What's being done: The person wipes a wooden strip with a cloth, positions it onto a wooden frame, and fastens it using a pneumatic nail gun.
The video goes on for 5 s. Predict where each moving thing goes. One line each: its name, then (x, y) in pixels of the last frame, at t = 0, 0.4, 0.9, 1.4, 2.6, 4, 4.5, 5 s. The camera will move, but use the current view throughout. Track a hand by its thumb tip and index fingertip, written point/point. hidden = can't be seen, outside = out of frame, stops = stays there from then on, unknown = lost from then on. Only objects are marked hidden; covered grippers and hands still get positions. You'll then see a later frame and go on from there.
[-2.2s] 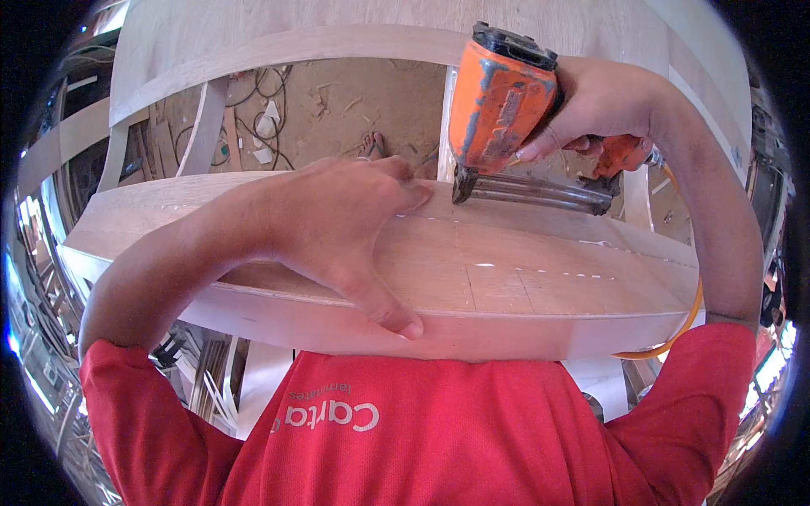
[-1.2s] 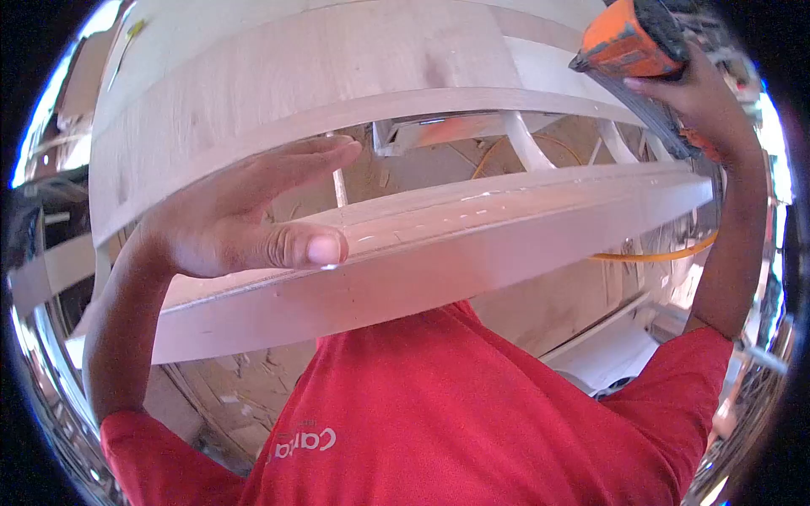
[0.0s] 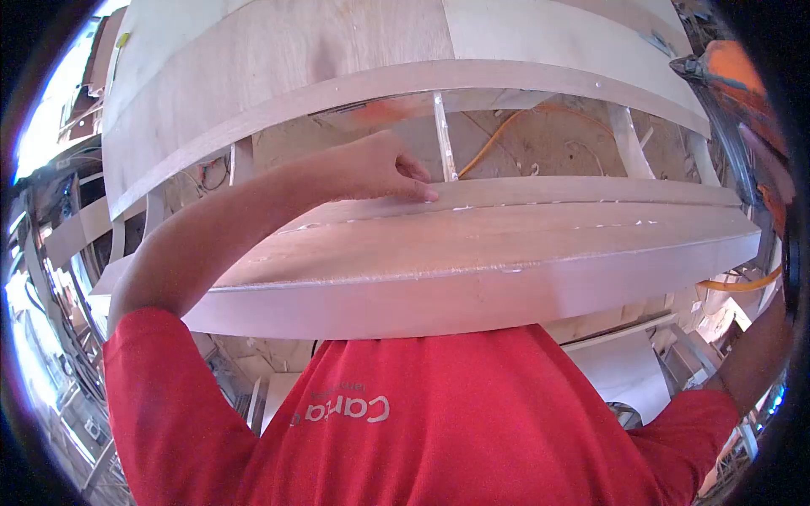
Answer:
orange pneumatic nail gun with hose: (742, 111) (694, 76) (602, 63) (498, 107) (491, 103) (483, 109) stops
left hand: (431, 200)/(421, 185) (434, 214)/(437, 191) (412, 297)/(425, 199) (412, 290)/(423, 202) stops

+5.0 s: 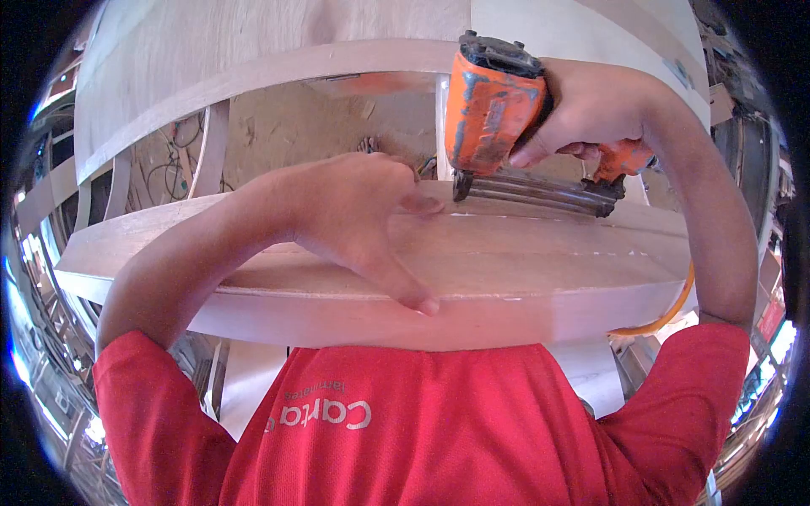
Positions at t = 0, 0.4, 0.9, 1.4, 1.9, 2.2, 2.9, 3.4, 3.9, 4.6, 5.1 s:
orange pneumatic nail gun with hose: (509, 121) (689, 140) (754, 367) (738, 361) (742, 312) (745, 310) (764, 193) (706, 187) (700, 192) (696, 178) (690, 178)
long thin wooden strip: (440, 197) (472, 209) (434, 132) (434, 132) (631, 219) (638, 218) (655, 224) (644, 219) stops
left hand: (404, 307)/(417, 210) (407, 315)/(425, 207) (608, 304)/(567, 185) (698, 225)/(673, 205) (656, 224)/(638, 217) (656, 225)/(641, 219) (673, 304)/(655, 218) (670, 296)/(650, 227) stops
right hand: (531, 172)/(520, 136) (682, 199)/(704, 149) (751, 366)/(762, 363) (732, 362)/(729, 369) (739, 325)/(734, 333) (744, 316)/(745, 319) (767, 222)/(770, 206) (711, 213)/(699, 192) (705, 219)/(692, 200) (700, 202)/(688, 186) (696, 204)/(682, 183)

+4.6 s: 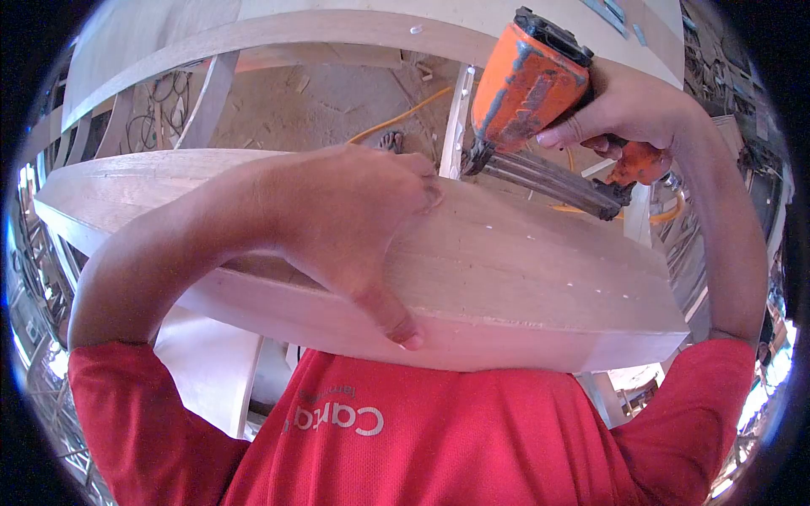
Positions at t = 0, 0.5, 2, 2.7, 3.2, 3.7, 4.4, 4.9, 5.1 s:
orange pneumatic nail gun with hose: (542, 106) (529, 110) (530, 114) (674, 142) (751, 307) (713, 281) (715, 269) (716, 250) (708, 240)
long thin wooden strip: (367, 173) (367, 173) (367, 171) (410, 189) (600, 278) (602, 246) (607, 247) (630, 248) (632, 247)
left hand: (386, 323)/(411, 197) (384, 321)/(412, 201) (381, 316)/(407, 200) (381, 335)/(419, 199) (674, 284)/(627, 226) (653, 264)/(625, 249) (644, 266)/(635, 248) (652, 335)/(645, 250) (650, 347)/(651, 260)
right hand: (543, 153)/(533, 130) (539, 160)/(522, 127) (540, 169)/(526, 140) (665, 184)/(672, 116) (747, 305)/(752, 302) (706, 286)/(715, 270) (707, 279)/(716, 260) (710, 269)/(711, 246) (704, 262)/(703, 239)

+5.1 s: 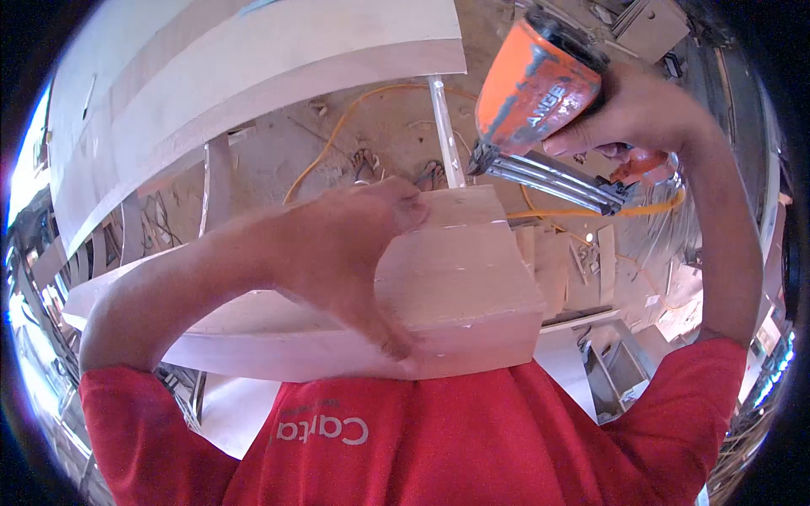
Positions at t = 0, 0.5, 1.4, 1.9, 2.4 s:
orange pneumatic nail gun with hose: (547, 106) (508, 108) (506, 111) (506, 111) (513, 117)
left hand: (397, 362)/(419, 211) (401, 347)/(401, 224) (394, 339)/(407, 224) (397, 336)/(403, 221) (397, 336)/(398, 226)
right hand: (555, 152)/(545, 112) (530, 157)/(506, 125) (536, 159)/(503, 119) (542, 166)/(508, 126) (551, 174)/(517, 128)

